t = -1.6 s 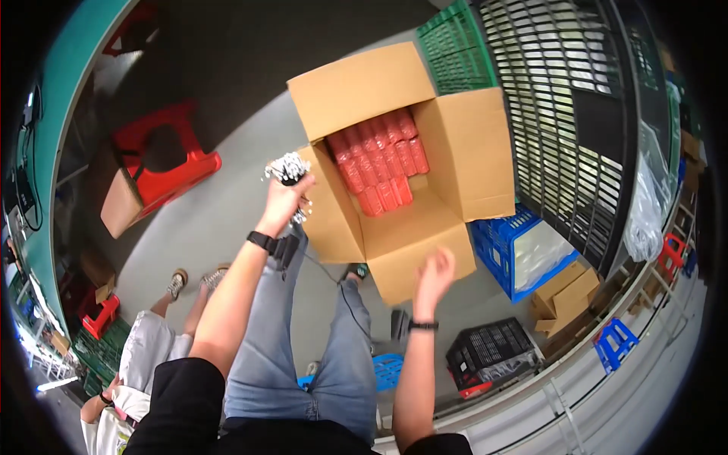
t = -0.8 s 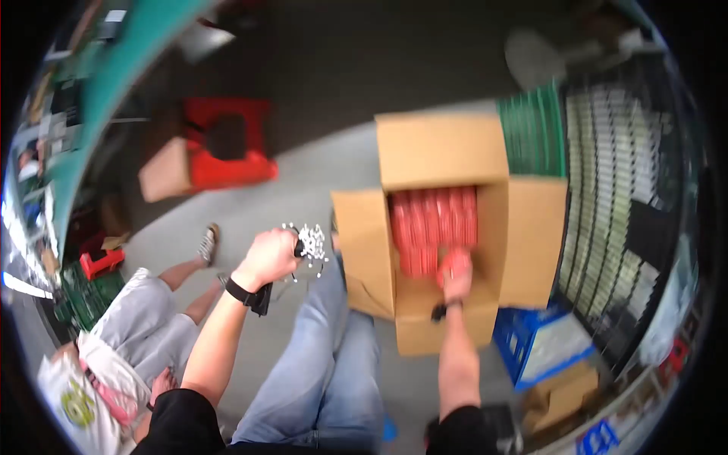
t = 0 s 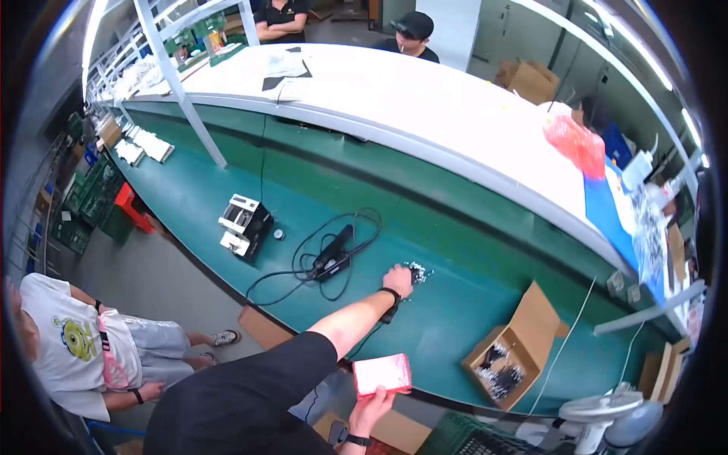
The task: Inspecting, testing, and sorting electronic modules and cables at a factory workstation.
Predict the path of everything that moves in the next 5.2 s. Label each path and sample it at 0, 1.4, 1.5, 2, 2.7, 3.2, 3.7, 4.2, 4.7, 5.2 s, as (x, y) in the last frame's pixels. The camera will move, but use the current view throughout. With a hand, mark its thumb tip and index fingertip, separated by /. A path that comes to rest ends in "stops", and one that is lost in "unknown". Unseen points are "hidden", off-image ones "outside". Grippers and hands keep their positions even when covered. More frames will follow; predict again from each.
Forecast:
red bubble-wrapped pack of modules: (381, 375) (396, 332) (400, 335) (412, 329) (411, 320) (416, 297) (421, 307) (450, 332) (403, 328) (403, 322)
piece of red bubble wrap: hidden hidden hidden hidden hidden hidden hidden hidden (432, 341) (460, 336)
left hand: (406, 283)/(404, 277) (394, 324)/(395, 322) (398, 322)/(397, 323) (413, 313)/(407, 319) (416, 313)/(410, 312) (410, 271)/(419, 286) (411, 288)/(415, 297) (444, 325)/(442, 328) (398, 327)/(398, 315) (404, 318)/(401, 312)
right hand: (382, 388)/(389, 380) (410, 348)/(423, 335) (414, 352)/(425, 342) (428, 348)/(434, 347) (416, 342)/(422, 352) (436, 330)/(438, 333) (435, 331)/(433, 328) (445, 344)/(452, 345) (449, 355)/(452, 345) (399, 346)/(427, 326)

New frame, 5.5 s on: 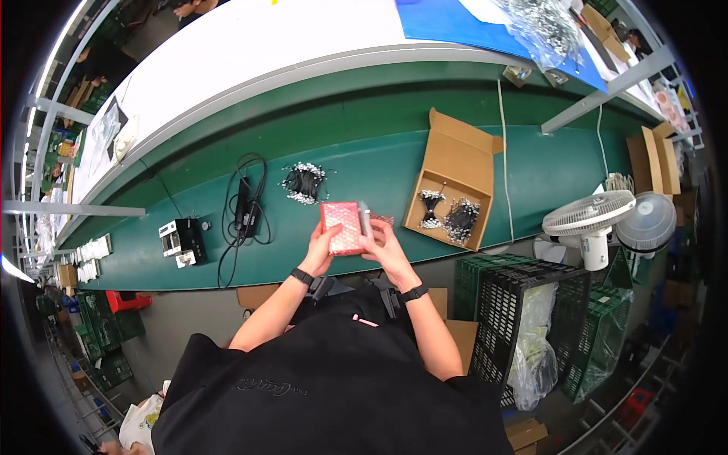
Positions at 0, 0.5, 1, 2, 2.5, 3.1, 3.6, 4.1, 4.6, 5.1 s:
red bubble-wrapped pack of modules: (341, 227) (371, 188) stops
white rectangular module: hidden hidden (327, 248) (330, 229) stops
white rectangular module: hidden hidden (325, 251) (286, 243) stops
short black cable with white connectors: hidden hidden hidden hidden (330, 199) (335, 214) (340, 228) (347, 218) (336, 224) (340, 251)
left hand: (338, 223)/(337, 215) (356, 227)/(360, 222) (319, 248)/(325, 233) (263, 262)/(263, 267) (335, 253)/(329, 232) (334, 252)/(330, 233) (336, 241)/(339, 238) (332, 240)/(334, 238) (337, 243)/(332, 239) (326, 247)/(324, 252)
right hand: (361, 241)/(369, 224) (374, 249)/(374, 234) (328, 264)/(327, 240) (335, 195)/(339, 191) (333, 199)/(338, 198) (333, 209)/(334, 204) (345, 244)/(345, 245) (342, 240)/(341, 241) (343, 234)/(337, 236) (332, 248)/(327, 242)

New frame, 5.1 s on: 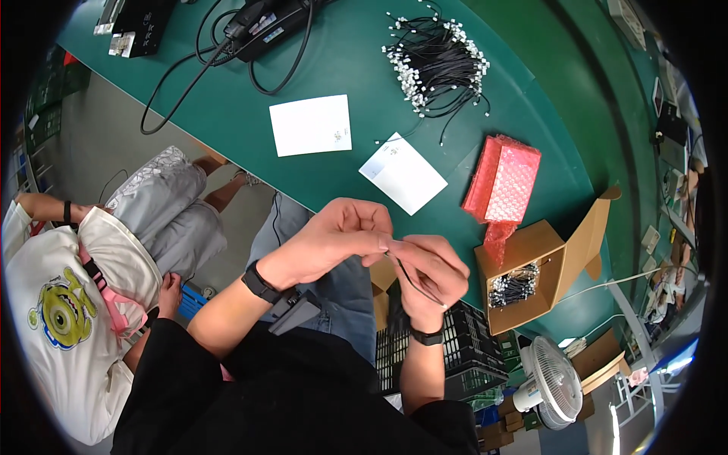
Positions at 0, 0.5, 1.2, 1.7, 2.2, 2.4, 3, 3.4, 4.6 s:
white rectangular module: (403, 173) (403, 173) (401, 184) (410, 192) (415, 202) (413, 205) (394, 193) (416, 190) (434, 198)
short black cable with white connectors: (409, 280) (424, 247) (436, 215) (428, 235) hidden hidden hidden (405, 200) (423, 183)
short black cable with white connectors: hidden hidden (404, 137) (404, 137) (404, 137) (404, 137) (404, 137) (404, 137) (362, 176)
left hand: (389, 240)/(377, 242) (380, 226)/(366, 236) (387, 186)/(384, 173) (399, 201)/(402, 174) (404, 212)/(412, 184) (403, 216)/(416, 189) (381, 204)/(390, 179) (373, 166)/(376, 148) (333, 189)/(333, 175)
right hand: (395, 248)/(400, 235) (394, 239)/(393, 227) (417, 188)/(418, 183) (422, 193)/(428, 186) (430, 199)/(437, 194) (430, 203)/(436, 196) (410, 193)/(414, 188) (424, 189)/(424, 178) (349, 183)/(342, 182)

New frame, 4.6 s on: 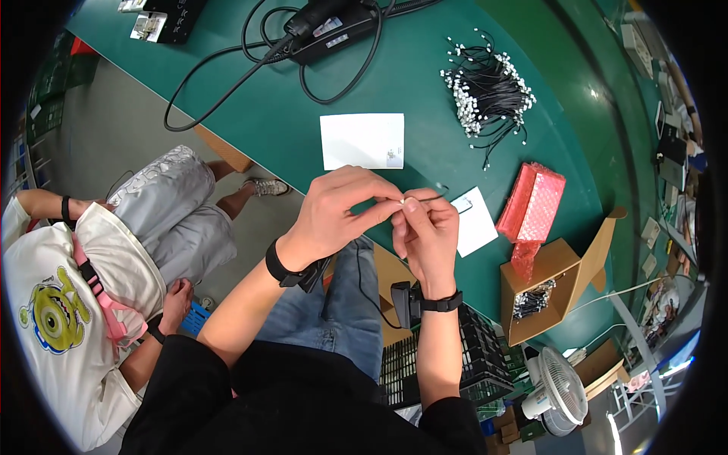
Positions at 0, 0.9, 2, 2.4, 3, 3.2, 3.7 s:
white rectangular module: (363, 141) (369, 139) (367, 134) (373, 123) (353, 108) (353, 108) hidden
short black cable with white connectors: (425, 197) (413, 165) hidden hidden hidden hidden hidden
left hand: (392, 207)/(394, 194) (381, 166)/(387, 122) (373, 165)/(381, 122) (375, 153)/(383, 113) (336, 262)/(344, 252) (355, 254)/(355, 241) (492, 345)/(486, 338)
right hand: (408, 203)/(399, 202) (403, 164)/(402, 155) (381, 166)/(385, 165) (377, 152)/(380, 150) (444, 399)/(447, 398) (446, 368)/(447, 368) (404, 358)/(397, 361)

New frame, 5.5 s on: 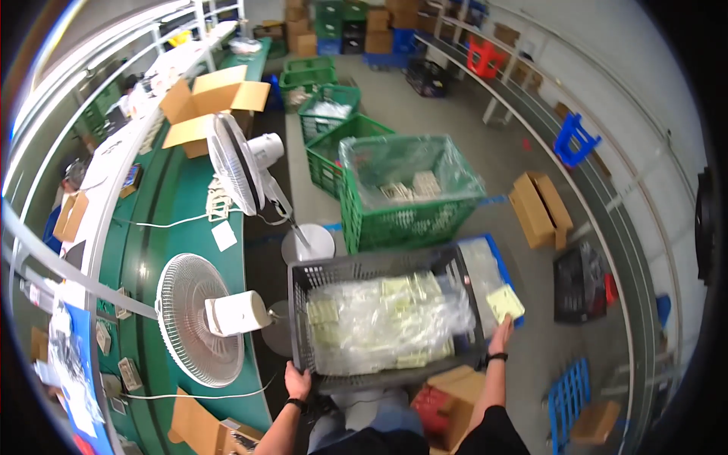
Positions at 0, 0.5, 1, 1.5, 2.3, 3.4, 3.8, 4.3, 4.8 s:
black plastic crate with bagged covers: (384, 318) (387, 321) (472, 300) (510, 293) (483, 286) hidden hidden hidden hidden
pale yellow plastic back cover: (505, 304) (488, 287) (570, 310) (583, 307) (491, 361) (280, 448) (263, 415) (271, 431) (256, 418)
pale yellow plastic bezel frame: hidden hidden hidden hidden (412, 338) outside outside outside outside
small clear plastic bag: hidden hidden hidden hidden (410, 337) outside outside outside (202, 442)
left hand: (306, 372)/(294, 366) (290, 370)/(284, 364) (409, 290)/(408, 279) (440, 266)/(438, 265) (415, 343)/(412, 345) outside outside outside outside/(204, 449)
right hand: (509, 319)/(503, 315) (488, 297)/(479, 305) (566, 314)/(561, 316) (578, 318)/(583, 318) (510, 352)/(511, 352) (273, 450)/(262, 442) (253, 418)/(244, 409) (259, 430)/(252, 422) (245, 413)/(243, 409)

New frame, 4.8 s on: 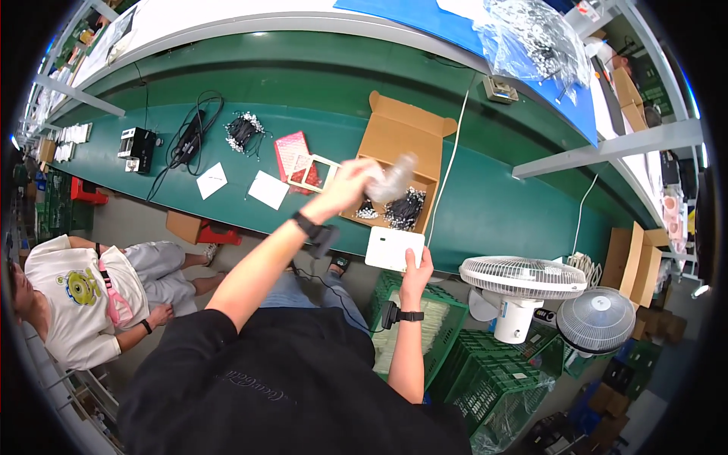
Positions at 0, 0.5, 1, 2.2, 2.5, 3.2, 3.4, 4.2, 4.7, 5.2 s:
white rectangular module: (268, 190) (268, 190) (268, 190) (268, 190) (260, 191) (250, 200) (246, 204) (245, 205) (246, 204) (239, 208)
short black cable with white connectors: hidden (246, 186) (246, 186) (246, 186) (246, 186) (241, 202) (236, 208) (235, 209) (232, 209) (227, 209)
pale yellow plastic back cover: (395, 249) (373, 256) (244, 217) (262, 160) stops
pale yellow plastic bezel frame: (322, 175) (322, 175) (313, 168) (271, 212) (225, 219) (239, 203) stops
small clear plastic bag: (392, 180) (413, 192) stops
left hand: (370, 171)/(379, 173) (364, 234)/(371, 219) (235, 228)/(233, 221) (253, 219)/(260, 214) (212, 225)/(221, 227) (231, 222)/(235, 200) (230, 223)/(232, 201) (222, 215)/(223, 197) (227, 218)/(233, 203) (218, 213)/(217, 208)
right hand: (410, 249)/(412, 244) (386, 248)/(389, 239) (310, 188)/(313, 170) (262, 222)/(266, 219) (270, 201)/(269, 181) (265, 220)/(257, 194) (260, 221)/(251, 196) (254, 217)/(253, 197) (256, 219)/(252, 201) (248, 220)/(247, 204)

